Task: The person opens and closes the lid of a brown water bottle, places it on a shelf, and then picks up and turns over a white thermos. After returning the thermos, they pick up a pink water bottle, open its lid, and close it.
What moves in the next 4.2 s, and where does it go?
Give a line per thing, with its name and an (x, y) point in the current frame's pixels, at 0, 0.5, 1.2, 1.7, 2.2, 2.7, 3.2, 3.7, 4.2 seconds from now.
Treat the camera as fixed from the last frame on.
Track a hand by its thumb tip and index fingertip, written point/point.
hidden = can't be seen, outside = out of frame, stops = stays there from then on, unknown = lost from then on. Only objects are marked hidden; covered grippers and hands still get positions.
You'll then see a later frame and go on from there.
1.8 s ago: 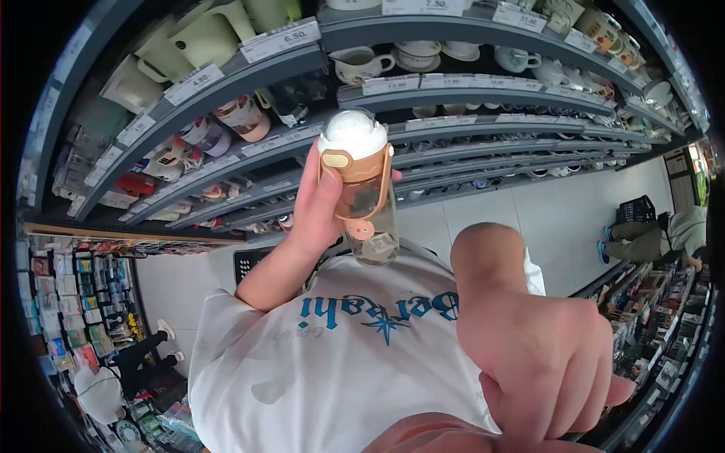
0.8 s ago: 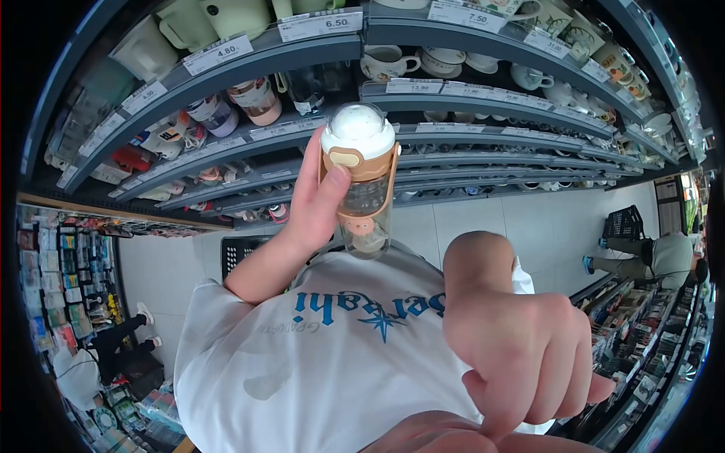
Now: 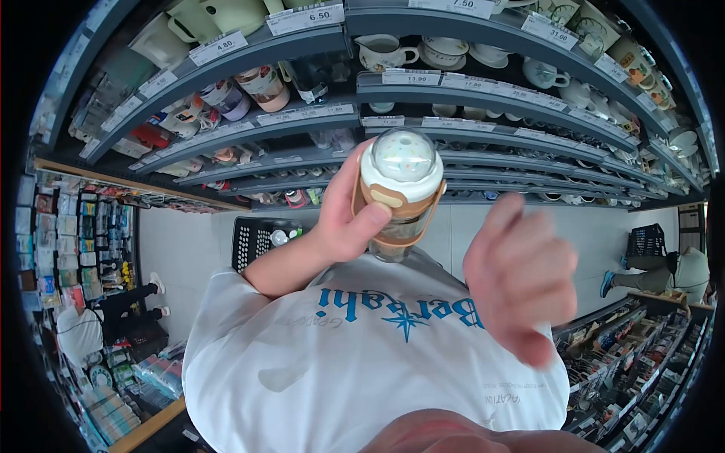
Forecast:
brown water bottle with white domed lid: (398, 195) (442, 220) (432, 228) (434, 240) (457, 239) (462, 245) (456, 250) (450, 256) (442, 257)
left hand: (380, 209)/(392, 143) (431, 218)/(435, 172) (423, 262)/(420, 187) (426, 268)/(410, 191) (445, 252)/(441, 183) (450, 258)/(444, 187) (444, 273)/(435, 189) (437, 276)/(431, 197) (425, 273)/(435, 212)
right hand: (525, 371)/(499, 316) (436, 230)/(465, 157) (439, 247)/(457, 144) (468, 283)/(457, 201) (467, 244)/(479, 197) (471, 250)/(485, 208) (461, 272)/(480, 205) (453, 278)/(478, 212) (447, 278)/(471, 212)

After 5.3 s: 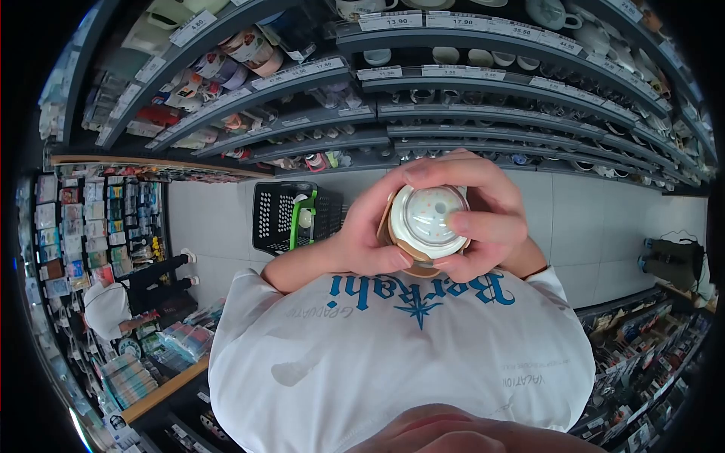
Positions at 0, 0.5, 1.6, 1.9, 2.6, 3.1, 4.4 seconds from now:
brown water bottle with white domed lid: (426, 224) (401, 230) (244, 209) (233, 219) (233, 218) (255, 208) (390, 179)
left hand: (404, 261)/(426, 164) (384, 280)/(415, 173) (280, 222)/(234, 181) (267, 229)/(224, 194) (262, 241)/(226, 188) (261, 231)/(255, 172) (398, 189)/(375, 136)
right hand: (431, 253)/(454, 224) (410, 259)/(427, 232) (271, 230)/(249, 215) (253, 238)/(233, 215) (243, 243)/(225, 193) (266, 230)/(252, 179) (402, 196)/(412, 134)

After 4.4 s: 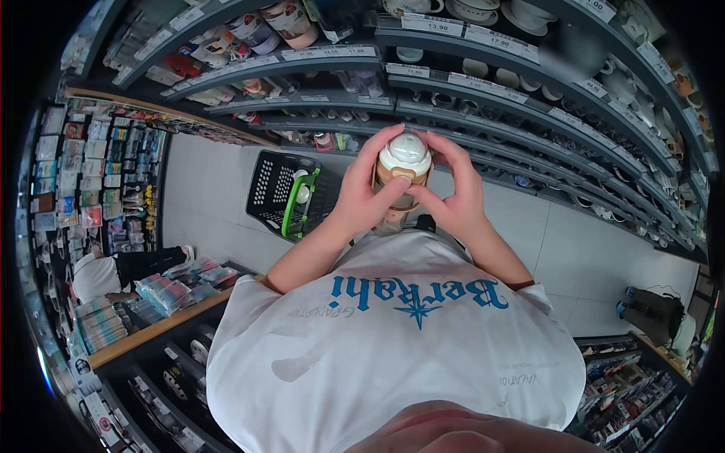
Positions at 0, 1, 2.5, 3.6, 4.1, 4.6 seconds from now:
brown water bottle with white domed lid: (401, 172) (347, 145) (344, 131) (335, 128) (327, 131) (328, 133)
left hand: (406, 183)/(396, 129) (351, 157)/(341, 109) (317, 70)/(317, 63) (309, 67)/(307, 64) (314, 72)/(312, 64) (323, 88)/(313, 72)
right hand: (408, 191)/(431, 135) (354, 164)/(364, 112) (337, 149)/(355, 108) (330, 147)/(344, 103) (321, 150)/(334, 104) (323, 152)/(336, 107)

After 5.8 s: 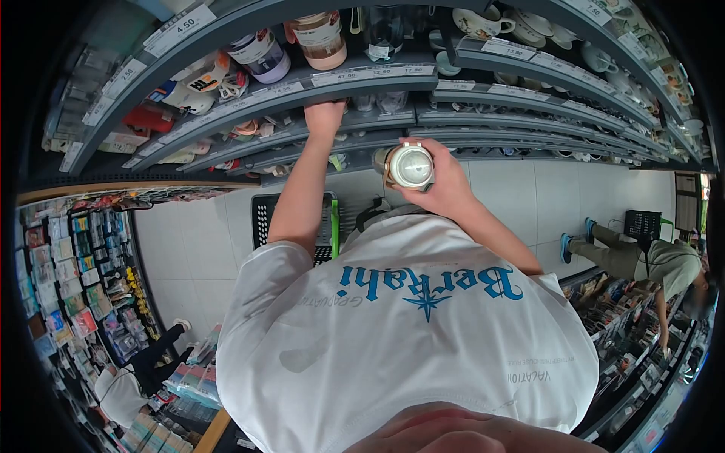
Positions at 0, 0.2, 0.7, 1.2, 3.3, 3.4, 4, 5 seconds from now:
brown water bottle with white domed lid: (407, 166) (407, 165) (395, 164) (339, 168) hidden hidden hidden hidden
left hand: (345, 94)/(334, 82) (344, 94)/(332, 82) (364, 180)/(341, 151) (354, 177)/(325, 151) unknown
right hand: (399, 187)/(416, 143) (398, 188)/(419, 140) (390, 186)/(403, 140) (369, 194)/(357, 149) (409, 183)/(408, 145) unknown

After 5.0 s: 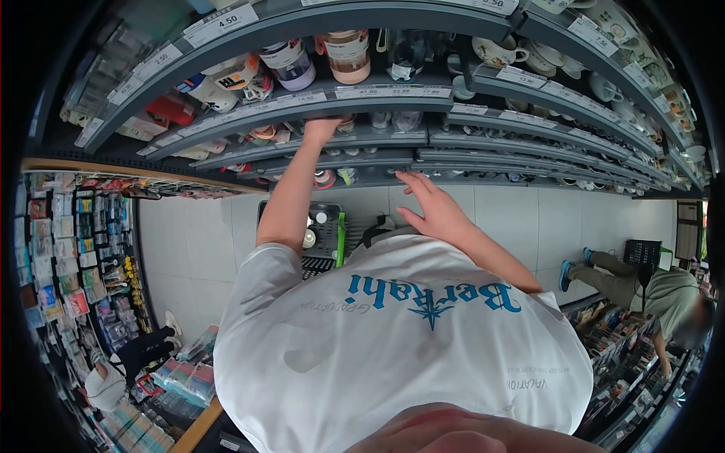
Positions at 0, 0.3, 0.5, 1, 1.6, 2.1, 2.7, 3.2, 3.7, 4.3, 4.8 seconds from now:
black shopping cart with green handle: (315, 233) (315, 233) (315, 233) (315, 233) (315, 233) (310, 255) (295, 256) (277, 259) (266, 259) (259, 250) (270, 249)
left hand: (350, 115)/(341, 105) (347, 116)/(337, 106) (345, 116)/(336, 105) (325, 126)/(308, 116) (331, 258)/(317, 262) (344, 271)/(330, 274) (352, 265)/(344, 268) (344, 262)/(338, 265) (331, 262)/(327, 265) (337, 270)/(331, 270) (339, 278)/(334, 275)
right hand: (402, 212)/(400, 175) (401, 212)/(396, 175) (402, 212)/(397, 175) (404, 216)/(395, 181) (427, 247)/(407, 223) (422, 283)/(405, 272) (352, 248)/(343, 246) (343, 244)/(342, 242) (332, 244)/(332, 242) (311, 258)/(319, 247) (317, 224)/(302, 223)

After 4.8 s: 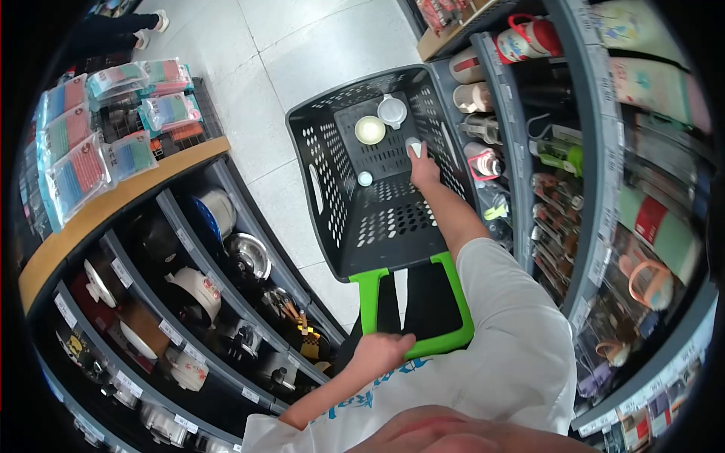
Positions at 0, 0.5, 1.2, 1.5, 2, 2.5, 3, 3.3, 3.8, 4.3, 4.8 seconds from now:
black shopping cart with green handle: (382, 176) (378, 170) (392, 210) (375, 232) (377, 224) (377, 187) (382, 130) (388, 136) hidden hidden hidden
white thermos: (413, 147) (410, 145) (382, 173) (430, 212) (547, 340) (596, 355) (603, 333) (591, 345) (610, 333) (598, 361) (570, 364)
left hand: (400, 351)/(404, 345) (394, 357)/(404, 348) (401, 317)/(399, 309) (402, 300)/(398, 285) (393, 266)/(386, 247) (386, 242)/(376, 220) (364, 214)/(352, 198) (381, 217)/(361, 182) unknown
right hand: (417, 176)/(410, 147) (410, 154)/(404, 143) (395, 216)/(391, 187) (452, 347)/(485, 325) outside unknown

